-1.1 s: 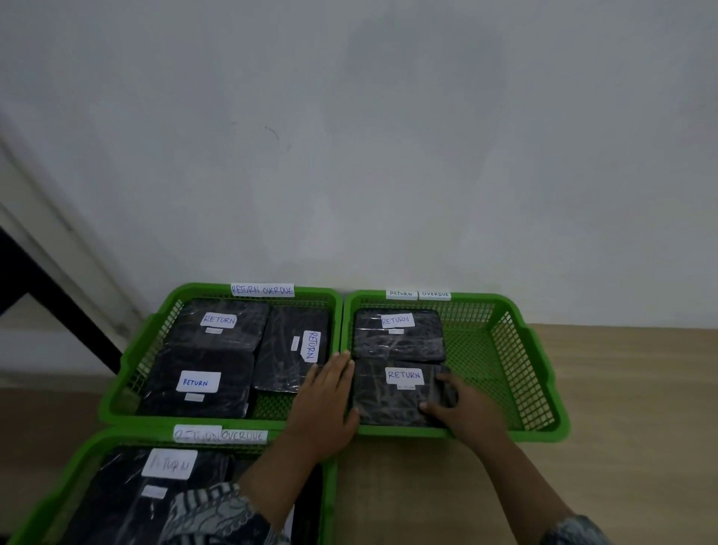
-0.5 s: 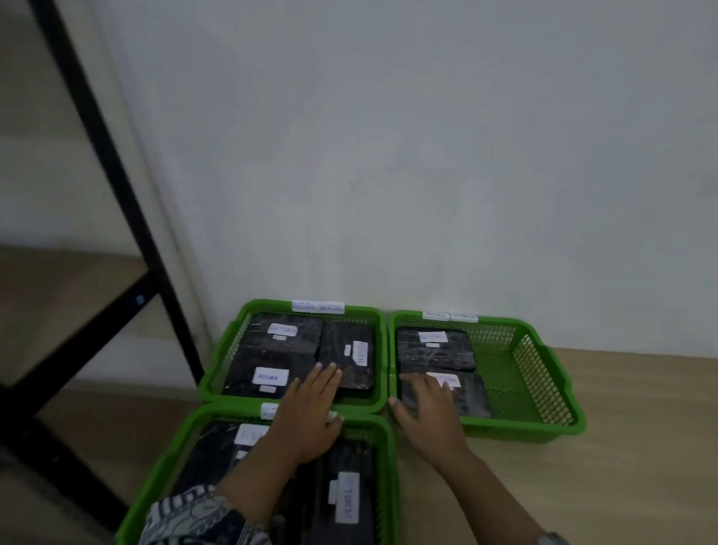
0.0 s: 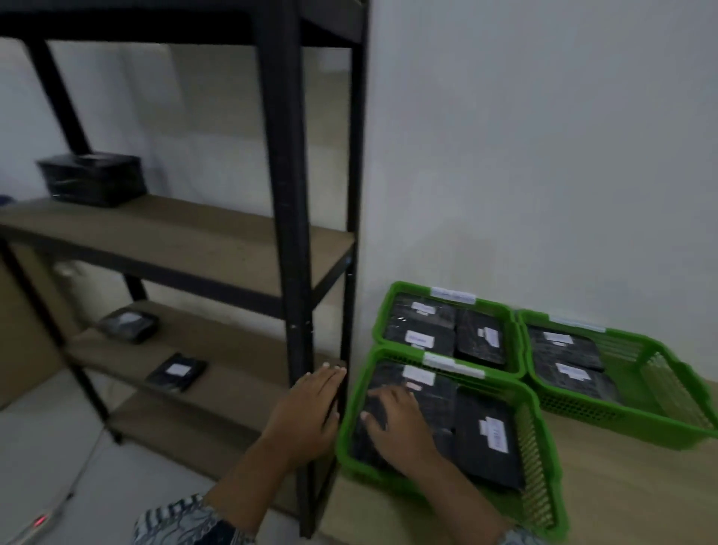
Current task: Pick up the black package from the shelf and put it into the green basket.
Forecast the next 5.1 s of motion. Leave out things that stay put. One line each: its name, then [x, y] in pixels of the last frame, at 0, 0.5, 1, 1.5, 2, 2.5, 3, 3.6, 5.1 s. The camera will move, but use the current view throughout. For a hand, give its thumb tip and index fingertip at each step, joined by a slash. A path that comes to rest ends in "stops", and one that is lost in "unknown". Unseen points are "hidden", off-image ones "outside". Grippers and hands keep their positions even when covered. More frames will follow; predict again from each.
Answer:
black plastic-wrapped package with RETURN label: [128, 325] [128, 325] [128, 325] [128, 325] [128, 325] [127, 325] [117, 328] [103, 327] [366, 505]
left hand: [334, 419]/[338, 382] [147, 437]/[148, 391] [74, 402]/[73, 368] [34, 357]/[45, 333] [62, 346]/[71, 329] [90, 355]/[96, 346] [88, 354]/[96, 344] [48, 372]/[64, 357] [290, 441]/[324, 402]
right hand: [362, 408]/[367, 390] [187, 428]/[199, 405] [114, 392]/[129, 379] [74, 349]/[96, 335] [113, 332]/[129, 319] [123, 328]/[164, 317] [116, 336]/[151, 319] [94, 331]/[140, 323] [363, 538]/outside

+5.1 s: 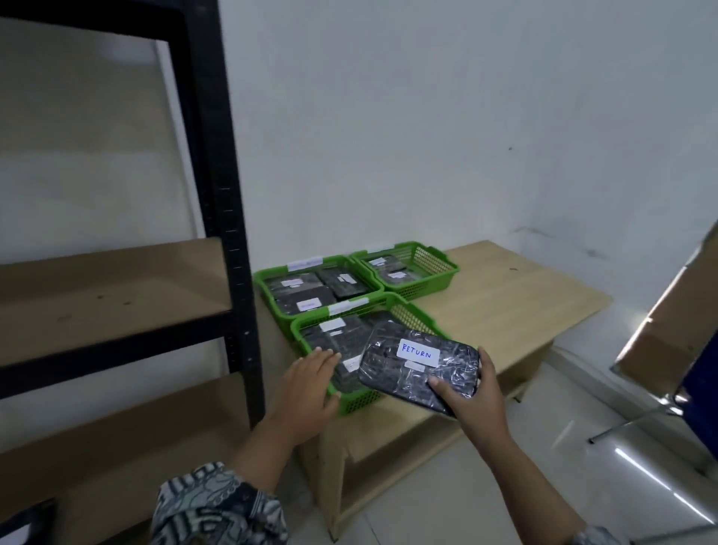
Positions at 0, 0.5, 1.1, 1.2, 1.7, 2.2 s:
black plastic-wrapped package with RETURN label: [418, 366] [453, 292] [440, 251] [436, 249] [426, 250] [424, 253]
left hand: [338, 390]/[337, 352] [392, 302]/[388, 281] [400, 279]/[392, 264] [400, 278]/[392, 262] [400, 287]/[386, 286] [401, 279]/[388, 267]
right hand: [428, 382]/[474, 347] [459, 299]/[497, 282] [442, 259]/[464, 253] [440, 256]/[459, 251] [428, 257]/[442, 260] [426, 262]/[428, 266]

